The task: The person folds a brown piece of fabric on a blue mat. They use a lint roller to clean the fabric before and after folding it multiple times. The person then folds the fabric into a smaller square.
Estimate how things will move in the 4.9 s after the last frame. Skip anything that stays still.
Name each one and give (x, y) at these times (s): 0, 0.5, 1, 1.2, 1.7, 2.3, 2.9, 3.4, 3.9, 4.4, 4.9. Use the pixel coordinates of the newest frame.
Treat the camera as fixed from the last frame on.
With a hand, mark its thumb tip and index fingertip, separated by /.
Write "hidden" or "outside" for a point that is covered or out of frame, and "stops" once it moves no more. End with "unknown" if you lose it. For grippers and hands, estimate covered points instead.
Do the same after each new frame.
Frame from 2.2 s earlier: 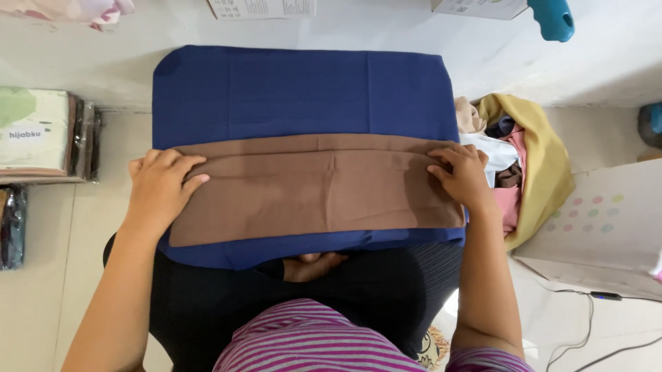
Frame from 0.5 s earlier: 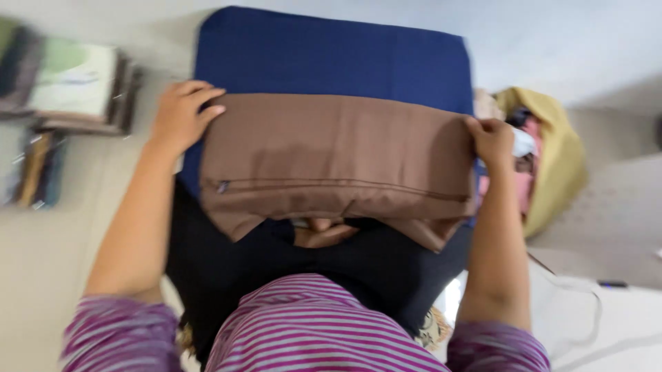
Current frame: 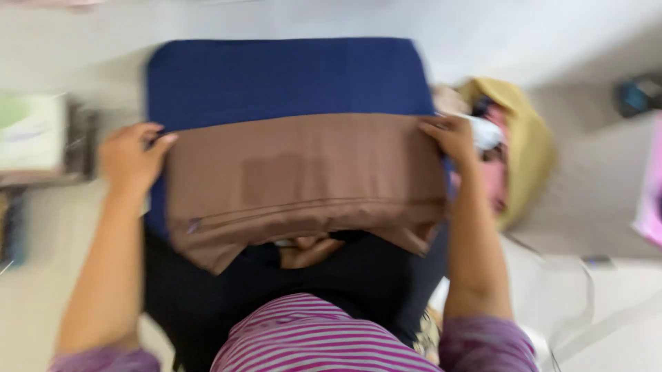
left hand: (173, 137)/(160, 128) (178, 150)/(167, 151) (185, 156)/(179, 148) (187, 148)/(171, 149) (179, 150)/(163, 168) (181, 152)/(166, 172) (174, 134)/(155, 141) (172, 123)/(167, 135) (170, 119)/(162, 127) (178, 123)/(169, 122) (71, 134)/(72, 144)
right hand: (420, 124)/(421, 119) (422, 122)/(431, 120) (419, 125)/(427, 120) (414, 128)/(426, 116) (445, 133)/(448, 115) (422, 155)/(416, 147) (426, 113)/(445, 109) (420, 112)/(429, 101) (421, 105)/(426, 95) (426, 106)/(430, 101) (548, 122)/(541, 125)

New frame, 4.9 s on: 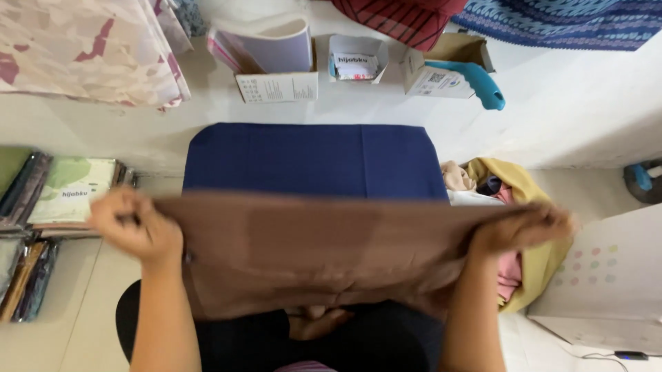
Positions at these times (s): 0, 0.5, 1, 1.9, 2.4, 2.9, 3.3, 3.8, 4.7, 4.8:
brown fabric: (321, 254) (313, 207) (314, 212) (316, 212) (316, 213) (309, 209) (309, 209) (313, 210) stops
left hand: (135, 202)/(131, 210) (206, 123)/(196, 124) (215, 130)/(177, 118) (206, 194)/(212, 193) (202, 195)/(205, 197) (207, 287)/(206, 270) (206, 295)/(204, 280) (220, 201)/(228, 187) (215, 218)/(219, 199) (204, 251)/(210, 229)
right hand: (548, 211)/(543, 213) (435, 121)/(438, 129) (418, 134)/(428, 133) (431, 187)/(428, 185) (437, 188)/(430, 190) (439, 281)/(436, 263) (439, 268)/(436, 251) (426, 191)/(417, 185) (443, 213)/(431, 198) (455, 236)/(444, 222)

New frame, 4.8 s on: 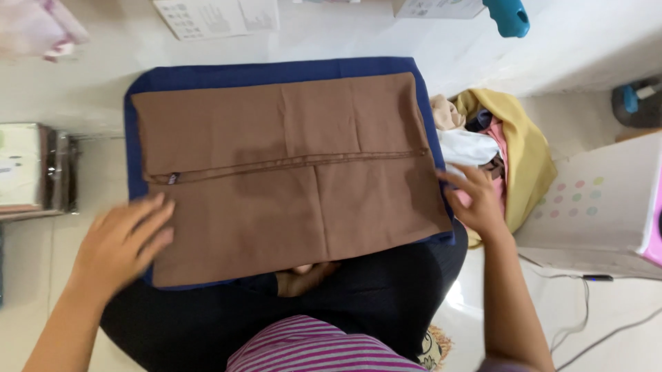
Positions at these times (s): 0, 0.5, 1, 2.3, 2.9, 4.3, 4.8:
brown fabric: (292, 176) (286, 171) (293, 168) (286, 122) (291, 121) (284, 103) (284, 103)
left hand: (170, 232)/(170, 208) (170, 289)/(170, 282) (166, 271)/(167, 267) (152, 97)/(141, 87) (153, 94)/(126, 78) (210, 130)/(185, 102) (174, 103)/(144, 80)
right hand: (450, 188)/(438, 174) (437, 237)/(436, 226) (450, 223)/(448, 224) (416, 72)/(419, 76) (414, 69)/(421, 57) (382, 107)/(407, 81) (303, 83)/(308, 62)

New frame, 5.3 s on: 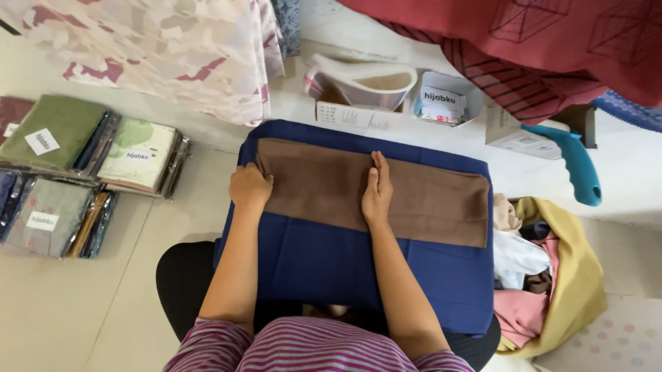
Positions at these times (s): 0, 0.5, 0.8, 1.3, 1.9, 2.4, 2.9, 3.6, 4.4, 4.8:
brown fabric: (364, 193) (367, 197) (394, 201) (424, 206) (431, 206) (424, 206) stops
left hand: (271, 178)/(254, 173) (274, 167)/(264, 164) (333, 167)/(327, 146) (489, 214)/(473, 181) (410, 209)/(414, 181) (408, 212)/(408, 182) (396, 175)/(392, 165) (389, 164)/(381, 141) (411, 218)/(398, 173) (409, 214)/(398, 171)
right hand: (376, 169)/(379, 151) (373, 170)/(376, 154) (388, 171)/(384, 155) (495, 195)/(466, 195) (465, 205)/(483, 184) (434, 200)/(449, 179) (434, 197)/(449, 177) (434, 197)/(455, 178) (518, 206)/(522, 191) (531, 137)/(581, 124)

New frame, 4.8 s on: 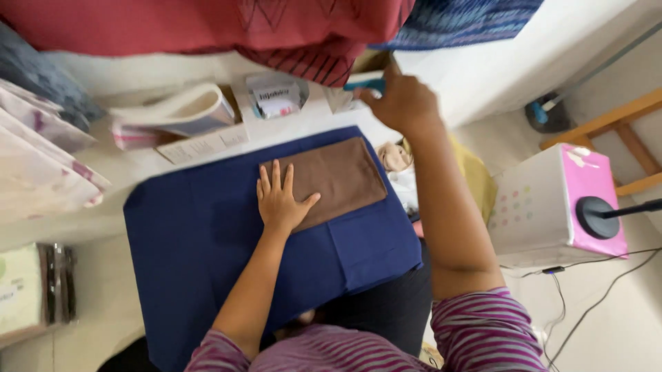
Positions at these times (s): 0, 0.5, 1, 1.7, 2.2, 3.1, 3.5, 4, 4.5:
teal-handled lint roller: (381, 87) (396, 74) (352, 193) (383, 172) (316, 164) (343, 169) (351, 166) (383, 177) (405, 141)
left hand: (317, 196)/(289, 165) (316, 198)/(287, 168) (268, 183)/(267, 169) (279, 202)/(271, 182) stops
right hand: (356, 89)/(388, 63) (395, 83)/(403, 60) (353, 193)/(359, 183) (380, 156)/(394, 161) (310, 149)/(322, 153) (341, 152)/(352, 157) (351, 154)/(367, 156) (384, 162)/(397, 170) (419, 125)/(417, 150)

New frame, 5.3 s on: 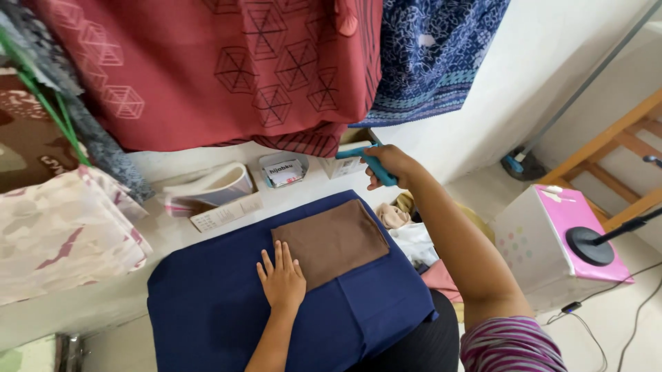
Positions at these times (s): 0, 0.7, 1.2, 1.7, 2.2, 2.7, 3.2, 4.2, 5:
brown fabric: (331, 243) (331, 243) (340, 242) (337, 239) (318, 299) (318, 290) (317, 275) (315, 274) (312, 272)
left hand: (295, 261)/(283, 244) (286, 240)/(275, 231) (288, 231)/(281, 225) (286, 234)/(295, 228) outside/(287, 369) (298, 338)/(297, 332) (279, 251)/(277, 257) (292, 290)/(287, 271) (309, 273)/(300, 251)
right hand: (365, 149)/(362, 163) (306, 301)/(309, 267) (290, 295)/(310, 262) (320, 291)/(319, 262) (359, 355)/(335, 338) (362, 334)/(351, 331) (346, 253)/(343, 252) (341, 261)/(341, 255) (313, 278)/(323, 247)

